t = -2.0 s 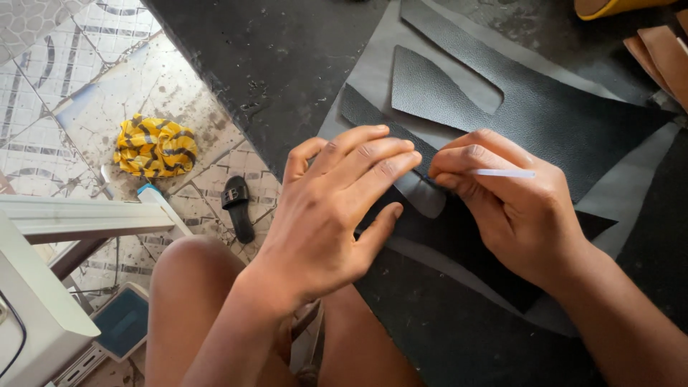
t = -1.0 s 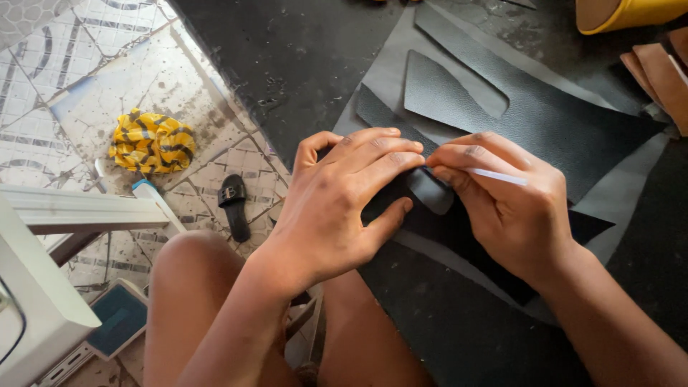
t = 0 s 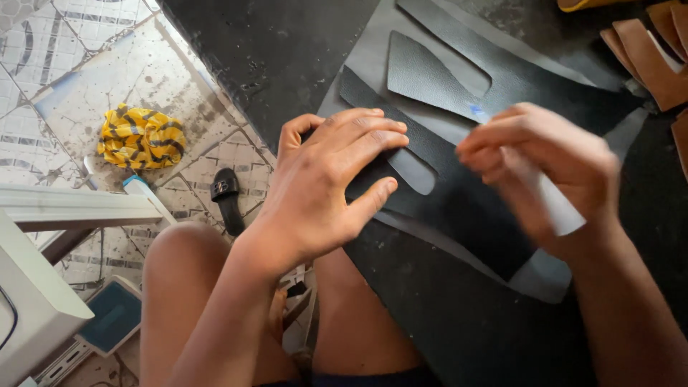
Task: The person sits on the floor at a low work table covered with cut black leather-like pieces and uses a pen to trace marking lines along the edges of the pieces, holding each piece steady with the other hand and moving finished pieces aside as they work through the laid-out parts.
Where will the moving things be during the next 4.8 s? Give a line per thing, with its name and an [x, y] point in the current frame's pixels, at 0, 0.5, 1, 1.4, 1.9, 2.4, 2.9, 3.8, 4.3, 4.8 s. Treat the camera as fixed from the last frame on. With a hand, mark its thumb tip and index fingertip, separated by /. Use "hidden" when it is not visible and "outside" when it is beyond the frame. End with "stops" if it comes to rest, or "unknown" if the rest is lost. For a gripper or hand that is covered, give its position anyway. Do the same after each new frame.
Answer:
thin translucent pen with blue tip: [527, 174] [490, 190] [505, 192] [515, 192] [520, 191] [541, 183] [624, 268] [582, 256] [583, 258] [553, 197]
black slotted leather piece: [457, 204] [457, 206] [457, 211] [463, 211] [463, 210] [464, 213] [467, 203] [468, 194] [467, 196] [468, 205]
right hand: [487, 145]/[471, 148] [447, 235]/[464, 193] [480, 269]/[467, 186] [497, 276]/[474, 181] [504, 271]/[482, 187] [513, 234]/[499, 188] [558, 235]/[575, 222] [499, 252]/[548, 202] [501, 252]/[550, 204] unknown

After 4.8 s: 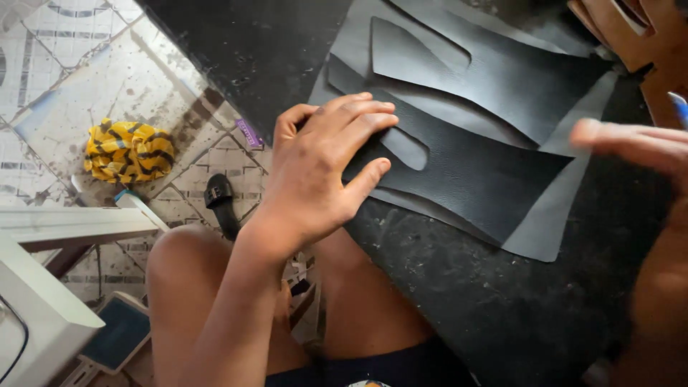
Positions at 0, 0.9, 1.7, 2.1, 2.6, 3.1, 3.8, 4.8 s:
thin translucent pen with blue tip: [536, 157] [461, 41] [438, 82] [445, 80] [442, 77] [439, 89] [431, 89] [413, 94]
black slotted leather piece: [457, 174] [436, 182] [431, 181] [436, 181] [435, 182] [434, 182] [429, 180] [418, 180]
left hand: [386, 164]/[391, 122] [383, 163]/[371, 107] [392, 166]/[368, 106] [393, 168]/[372, 108] [392, 167]/[372, 107] [392, 167]/[373, 107] [394, 169]/[363, 98] [391, 170]/[357, 91]

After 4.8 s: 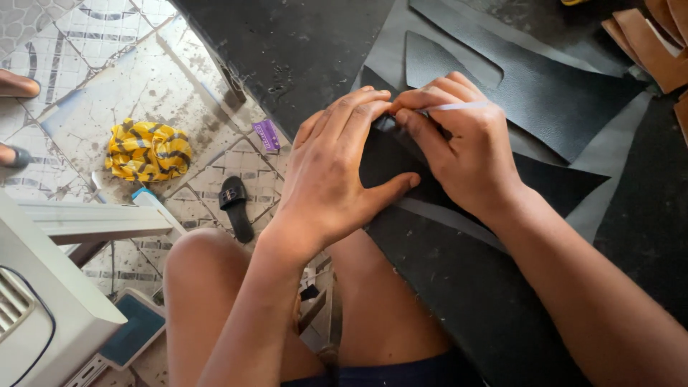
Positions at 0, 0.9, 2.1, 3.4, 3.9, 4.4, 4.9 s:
thin translucent pen with blue tip: [443, 108] [490, 65] [579, 44] [399, 66] [399, 66] [408, 63] [409, 66]
black slotted leather piece: [439, 193] [463, 196] [483, 198] stops
left hand: [412, 181]/[387, 100] [407, 181]/[377, 122] [466, 190]/[457, 140] [463, 188]/[457, 159] [463, 186]/[457, 157] stops
right hand: [404, 116]/[404, 119] [441, 79]/[430, 84] [542, 44]/[512, 65] [373, 102]/[382, 99] [374, 103]/[382, 100] [371, 96]/[377, 97] [369, 92]/[374, 95]

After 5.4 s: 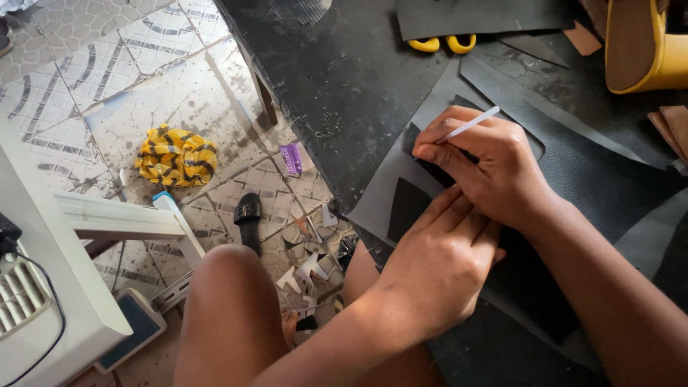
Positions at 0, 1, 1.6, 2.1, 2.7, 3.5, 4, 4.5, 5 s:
thin translucent pen with blue tip: [460, 129] [461, 140] [494, 115] [453, 80] [429, 85] [486, 57] outside [516, 69] [489, 129]
black slotted leather piece: [515, 264] [512, 263] [514, 262] [516, 259] [515, 253] [514, 249] [518, 248] [509, 237] [506, 231]
left hand: [497, 253]/[494, 220] [492, 250]/[492, 220] [496, 249]/[496, 211] [494, 251]/[495, 213] [489, 248]/[494, 218] [492, 242]/[492, 215] [491, 233]/[499, 201] [417, 181]/[436, 156] [409, 181]/[427, 156]
right hand: [419, 150]/[420, 151] [420, 147]/[411, 144] [445, 127]/[436, 130] [415, 122]/[419, 121] [401, 123]/[412, 120] [433, 89]/[436, 93] [521, 7]/[511, 36] [460, 90]/[452, 88] [444, 157]/[466, 133]

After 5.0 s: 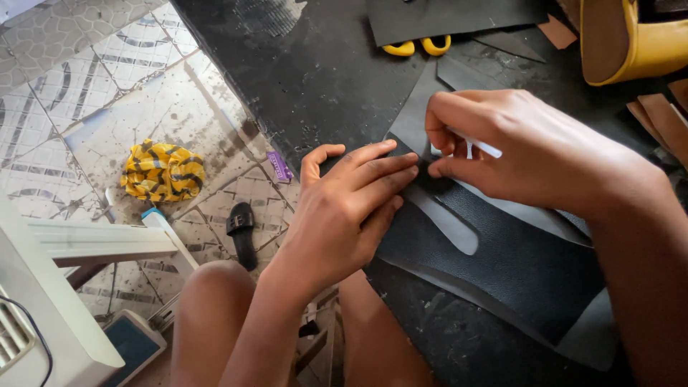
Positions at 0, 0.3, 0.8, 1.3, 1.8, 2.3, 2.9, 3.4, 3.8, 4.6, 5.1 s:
thin translucent pen with blue tip: [478, 144] [475, 158] [450, 162] [450, 163] [447, 161] [456, 148] [437, 95] [407, 116] [406, 111] [452, 91] [432, 122]
black slotted leather piece: [500, 253] [502, 258] [497, 260] [495, 260] [488, 261] [485, 262] [488, 264] [491, 265] [491, 266] [489, 266] [493, 273]
left hand: [398, 202]/[415, 176] [386, 195]/[394, 164] [374, 191]/[388, 160] [373, 188]/[385, 157] [420, 222]/[422, 188] [412, 226]/[413, 193] [409, 226]/[418, 194] [406, 226]/[420, 205] [404, 226]/[420, 200] stops
right hand: [432, 175]/[455, 148] [432, 189]/[448, 148] [435, 193]/[414, 151] [437, 192]/[408, 150] [432, 195]/[407, 149] [418, 147]/[405, 132] [390, 126]/[399, 125] [375, 146]/[385, 141] [375, 142]/[385, 136] [402, 106]/[402, 110] [393, 120]/[395, 127]

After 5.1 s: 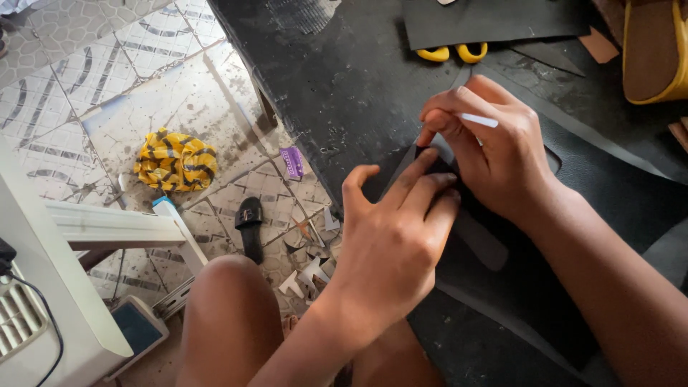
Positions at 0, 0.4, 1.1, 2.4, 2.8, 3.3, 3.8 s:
thin translucent pen with blue tip: [468, 117] [480, 76] [463, 87] [473, 84] [471, 85] [470, 85] [475, 92]
right hand: [427, 113]/[428, 121] [439, 99]/[436, 118] [429, 107]/[432, 125] [437, 104]/[438, 119] [432, 108]/[442, 128] [435, 109]/[442, 127] [437, 106]/[439, 119]

